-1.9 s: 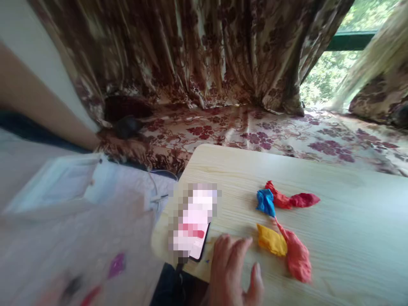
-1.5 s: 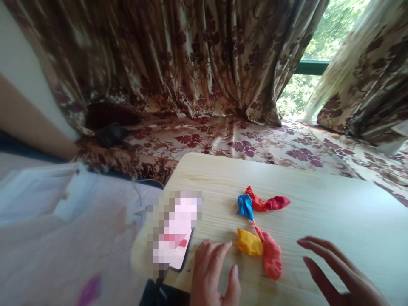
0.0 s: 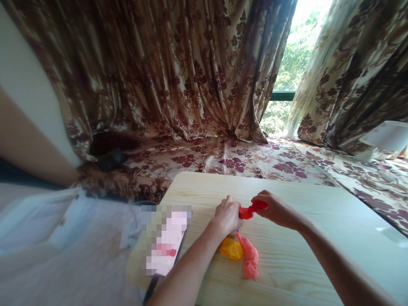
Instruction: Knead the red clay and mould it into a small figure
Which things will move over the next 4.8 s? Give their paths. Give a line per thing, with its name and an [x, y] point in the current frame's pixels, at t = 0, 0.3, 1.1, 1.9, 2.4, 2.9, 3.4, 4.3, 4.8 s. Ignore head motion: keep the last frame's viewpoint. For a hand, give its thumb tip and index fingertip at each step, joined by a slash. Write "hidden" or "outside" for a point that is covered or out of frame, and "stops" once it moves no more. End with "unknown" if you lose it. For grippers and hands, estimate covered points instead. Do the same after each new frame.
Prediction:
coral red clay lump: [250, 257] [250, 257] [250, 257] [250, 257] [255, 234] [246, 224] [242, 232] [250, 236] [229, 244]
yellow clay lump: [231, 248] [231, 248] [231, 248] [235, 249] [211, 209] [204, 205] stops
blue clay lump: hidden [223, 208] [195, 192] [186, 194] stops
dark red and orange clay strip: [251, 209] [241, 196] [204, 190] [209, 193] stops
left hand: [239, 218]/[241, 212] [230, 206]/[231, 204] [201, 194]/[205, 188] [229, 252]/[234, 236] [208, 218]/[213, 206] [237, 214]/[246, 214] [235, 211]/[245, 214] [230, 213]/[246, 215] [225, 222]/[229, 225]
right hand: [258, 209]/[252, 205] [247, 195]/[246, 201] [204, 195]/[202, 191] [248, 243]/[246, 240] [254, 228]/[252, 229] [249, 225]/[246, 223] [249, 233]/[242, 236] [248, 246]/[241, 227] [262, 276]/[259, 286]

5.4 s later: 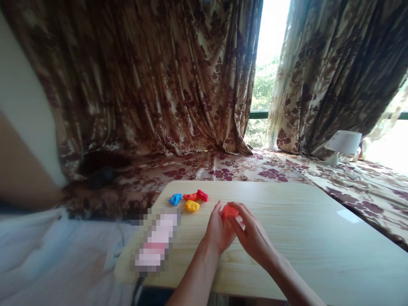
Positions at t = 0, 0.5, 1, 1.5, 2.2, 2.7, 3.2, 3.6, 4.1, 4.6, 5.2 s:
coral red clay lump: [229, 212] [224, 217] [237, 213] [237, 215] [238, 218] [232, 221] [238, 218] [230, 224] [236, 220] [231, 224] [236, 214]
left hand: [226, 200]/[234, 204] [219, 200]/[227, 210] [229, 198]/[247, 210] [232, 203]/[249, 212] [234, 207]/[239, 209] [235, 210]/[233, 208] [234, 208]/[235, 207] [233, 209]/[231, 207] [231, 205]/[235, 210] [234, 209]/[231, 207] [231, 207]/[232, 203]
right hand: [232, 215]/[226, 204] [237, 217]/[232, 205] [236, 215]/[232, 204] [234, 215]/[232, 219] [240, 214]/[239, 205] [243, 213]/[240, 205] [245, 213]/[241, 205] [246, 213]/[241, 205] stops

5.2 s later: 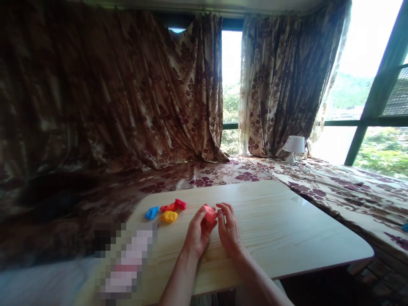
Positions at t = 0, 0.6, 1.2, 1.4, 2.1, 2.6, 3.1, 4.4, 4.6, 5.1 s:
coral red clay lump: [210, 214] [202, 221] [218, 215] [222, 210] [205, 223] [205, 226] [209, 215] hidden hidden [211, 223]
left hand: [206, 209]/[207, 205] [200, 204]/[204, 220] [200, 204]/[214, 204] [200, 204]/[213, 203] [206, 205]/[211, 208] [206, 207]/[206, 215] [206, 210]/[204, 207] [194, 204]/[211, 203] [199, 204]/[215, 205] [212, 210]/[215, 212]
right hand: [220, 210]/[215, 206] [219, 211]/[212, 209] [223, 207]/[218, 210] [227, 200]/[220, 205] [208, 209]/[206, 201] [220, 206]/[214, 203] [222, 205]/[217, 204] [215, 208]/[215, 219] [217, 207]/[218, 222] [216, 209]/[211, 205]

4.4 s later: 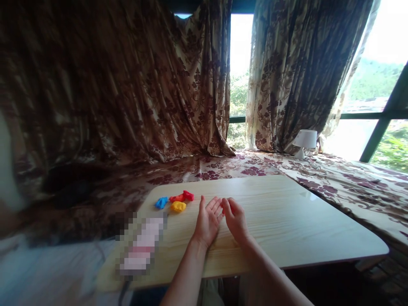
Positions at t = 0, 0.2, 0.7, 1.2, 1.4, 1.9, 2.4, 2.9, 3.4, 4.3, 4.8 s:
coral red clay lump: hidden hidden [219, 214] [211, 219] [216, 210] [211, 210] [215, 214] [213, 208] [209, 217] stops
left hand: [203, 196]/[219, 195] [208, 196]/[223, 197] [221, 202]/[223, 204] [209, 196]/[211, 211] [212, 199]/[215, 201] [218, 205]/[214, 198] [212, 195]/[219, 206] [211, 200]/[211, 198] [206, 194]/[210, 211] [207, 195]/[209, 211] [209, 197]/[221, 197]
right hand: [224, 200]/[223, 210] [226, 199]/[226, 214] [224, 202]/[219, 197] [227, 200]/[221, 200] [228, 199]/[222, 199] [230, 199]/[224, 199] [230, 199]/[224, 199] [232, 198]/[226, 198] [231, 199]/[225, 199] [231, 200]/[225, 200] [235, 195]/[230, 199]

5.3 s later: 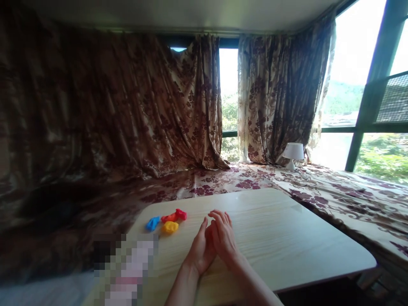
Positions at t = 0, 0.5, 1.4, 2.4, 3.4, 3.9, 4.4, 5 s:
coral red clay lump: [204, 237] [206, 236] [206, 232] [222, 232] hidden hidden hidden hidden
left hand: [210, 217]/[221, 219] [205, 216]/[207, 228] [209, 223]/[207, 219] [209, 219]/[212, 213] [195, 216]/[205, 214] stops
right hand: [215, 222]/[209, 217] [219, 220]/[215, 215] [221, 220]/[217, 217] [228, 209]/[224, 226] [221, 259]/[214, 249] [226, 260]/[217, 249] [227, 263]/[219, 247] [228, 269]/[221, 254]

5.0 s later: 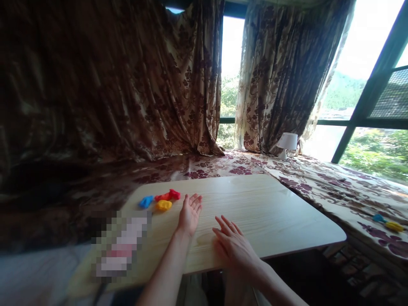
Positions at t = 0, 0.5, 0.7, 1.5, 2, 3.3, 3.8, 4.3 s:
coral red clay lump: hidden [226, 236] [225, 234] [223, 227] hidden [225, 237] hidden hidden
right hand: [217, 241]/[211, 229] [225, 232]/[218, 219] [205, 231]/[200, 219] [222, 218]/[219, 211] [222, 216]/[221, 212] [224, 234]/[220, 221] [222, 222]/[220, 213] [216, 220]/[216, 211]

